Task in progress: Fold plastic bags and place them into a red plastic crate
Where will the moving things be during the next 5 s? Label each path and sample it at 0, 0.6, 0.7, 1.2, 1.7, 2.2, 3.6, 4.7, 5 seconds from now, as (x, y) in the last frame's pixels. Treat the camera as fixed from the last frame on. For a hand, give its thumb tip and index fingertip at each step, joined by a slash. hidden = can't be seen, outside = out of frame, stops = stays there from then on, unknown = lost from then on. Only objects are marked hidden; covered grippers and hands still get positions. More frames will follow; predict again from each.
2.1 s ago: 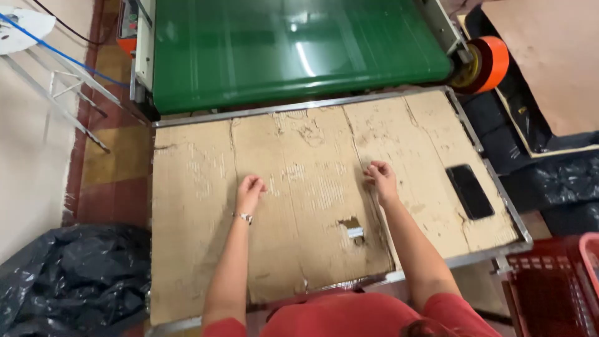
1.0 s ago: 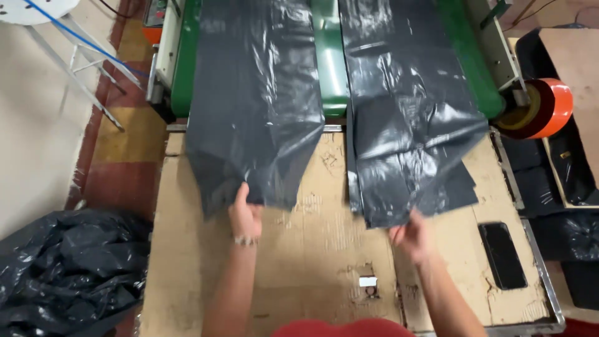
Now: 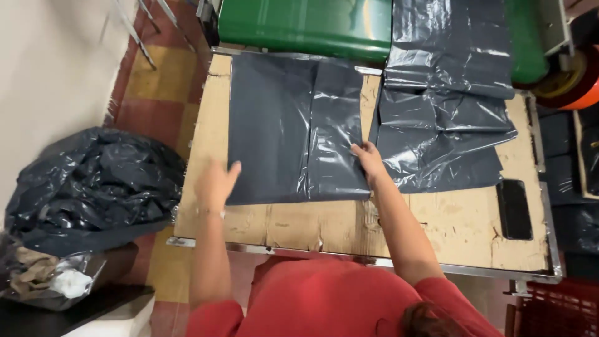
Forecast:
black plastic bag: (296, 129) (291, 132) (292, 133) (293, 143) (297, 148) (297, 148) (299, 133) (298, 173) (299, 175)
left hand: (242, 165)/(223, 169) (240, 198)/(227, 197) (241, 198)/(231, 200) (240, 203)/(227, 200) (240, 203)/(229, 201) (237, 203)/(231, 203) (289, 141)/(276, 120) (243, 148)/(231, 137) (263, 229)/(262, 203)
right hand: (347, 144)/(355, 141) (362, 189)/(368, 177) (354, 190)/(366, 173) (355, 204)/(365, 194) (357, 191)/(366, 186) (357, 190)/(364, 184) (335, 103)/(343, 87) (362, 185)/(352, 184) (345, 222)/(341, 194)

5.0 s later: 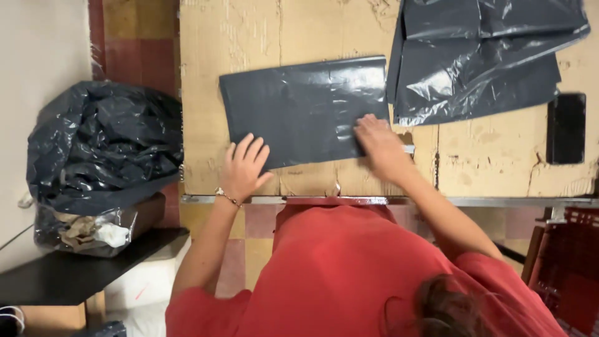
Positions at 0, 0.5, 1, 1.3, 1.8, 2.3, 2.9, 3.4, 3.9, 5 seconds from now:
black plastic bag: (305, 110) (323, 140) (296, 122) stops
black plastic bag: (479, 54) (479, 54) (479, 54) (479, 54) (502, 15) (483, 83) (500, 83) (484, 100) (502, 99) (460, 64)
left hand: (272, 174)/(268, 147) (283, 116)/(292, 132) (257, 107)/(246, 108) (384, 69)/(367, 65) (418, 56)/(407, 56) (411, 74)/(405, 68) (480, 137)/(477, 136) (468, 151)/(467, 163) (399, 169)/(411, 149) (389, 29)/(383, 28)
right hand: (361, 158)/(355, 128) (336, 180)/(332, 186) (410, 135)/(404, 134) (568, 48)/(595, 37) (554, 53)/(593, 4) (540, 133)/(559, 107) (573, 124)/(540, 127) (535, 138)/(538, 144) (577, 119)/(597, 96) (537, 29)/(550, 26)

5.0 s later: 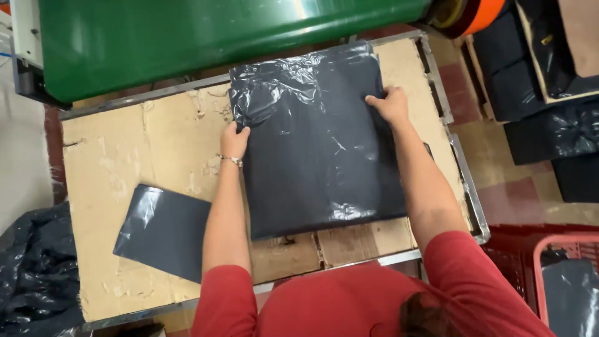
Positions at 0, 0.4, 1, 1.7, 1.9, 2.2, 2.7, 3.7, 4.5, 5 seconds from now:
black plastic bag: (165, 230) (165, 230) (165, 230) (165, 230) (165, 230) (165, 230) (165, 230) (182, 239) (354, 326) outside
black plastic bag: (316, 140) (318, 137) (320, 175) (327, 182) (341, 204) (362, 196) (372, 213) (174, 232) outside outside
left hand: (248, 128)/(245, 127) (270, 121)/(244, 107) (233, 151)/(261, 147) (296, 242)/(291, 243) (341, 240)/(335, 234) (307, 160)/(325, 182) (343, 198)/(338, 194) (157, 211)/(146, 203) outside outside
right hand: (366, 101)/(380, 94) (353, 86)/(373, 75) (385, 173)/(384, 173) (316, 246)/(304, 217) (330, 265)/(322, 249) (384, 236)/(376, 236) (382, 230)/(387, 229) (209, 242)/(223, 217) outside/(392, 317) outside

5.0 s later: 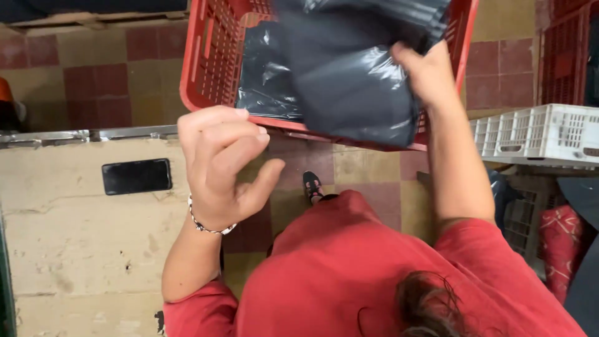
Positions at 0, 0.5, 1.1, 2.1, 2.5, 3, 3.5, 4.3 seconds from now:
black plastic bag: (356, 80) (379, 93) hidden hidden hidden hidden hidden hidden
black plastic bag: (358, 67) (380, 87) (325, 134) hidden hidden hidden hidden hidden
black plastic bag: hidden hidden hidden (10, 187) (116, 169) stops
left hand: (277, 157)/(260, 142) (184, 206)/(174, 199) outside outside outside outside outside outside
right hand: (394, 45)/(398, 21) (395, 82)/(406, 79) (216, 130)/(229, 119) (1, 286)/(14, 274) outside/(160, 334) outside outside outside

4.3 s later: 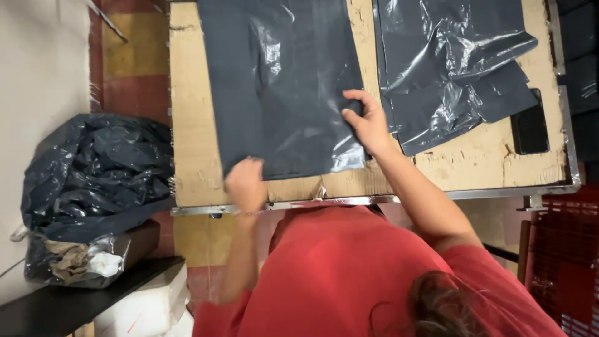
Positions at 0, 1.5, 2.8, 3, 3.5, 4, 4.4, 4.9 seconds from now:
black plastic bag: (285, 86) (300, 71) (300, 98) (305, 117) (317, 126) (264, 124) stops
black plastic bag: (454, 70) (454, 70) (454, 70) (454, 70) (454, 70) (454, 70) (409, 78) (398, 108)
left hand: (261, 162)/(261, 166) (235, 50)/(230, 36) (273, 160)/(266, 140) (287, 184)/(278, 185) (276, 123)/(271, 120) (341, 84)/(336, 90) (393, 82)/(387, 88) (360, 112)/(351, 105)
right hand: (346, 111)/(346, 91) outside (338, 129)/(331, 113) (299, 169)/(286, 152) (346, 153)/(342, 158) (526, 69)/(540, 55) (533, 41)/(535, 37) (529, 92)/(524, 89)

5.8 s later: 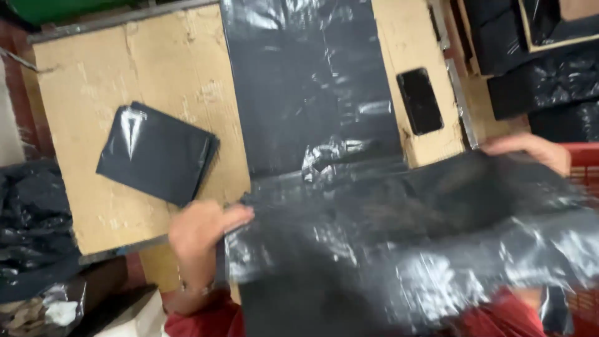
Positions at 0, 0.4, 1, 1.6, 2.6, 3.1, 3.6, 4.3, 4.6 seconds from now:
black plastic bag: (351, 187) (304, 69) (307, 60) (314, 94) (316, 120) (328, 125) (357, 128) (364, 138) (246, 148)
left hand: (236, 206)/(250, 210) (240, 45)/(229, 53) (301, 60)/(282, 32) (212, 72)/(245, 66) (244, 168)/(254, 162) (282, 185)/(282, 190) (315, 99)/(318, 115) (342, 127)/(329, 128) (201, 157)/(181, 153)
right hand: (462, 131)/(465, 126) (363, 23)/(367, 25) (349, 20)/(369, 7) (380, 71)/(382, 64) (397, 129)/(388, 129) (323, 183)/(314, 157) (371, 169)/(365, 167) (375, 162)/(377, 162) (285, 151)/(288, 141)

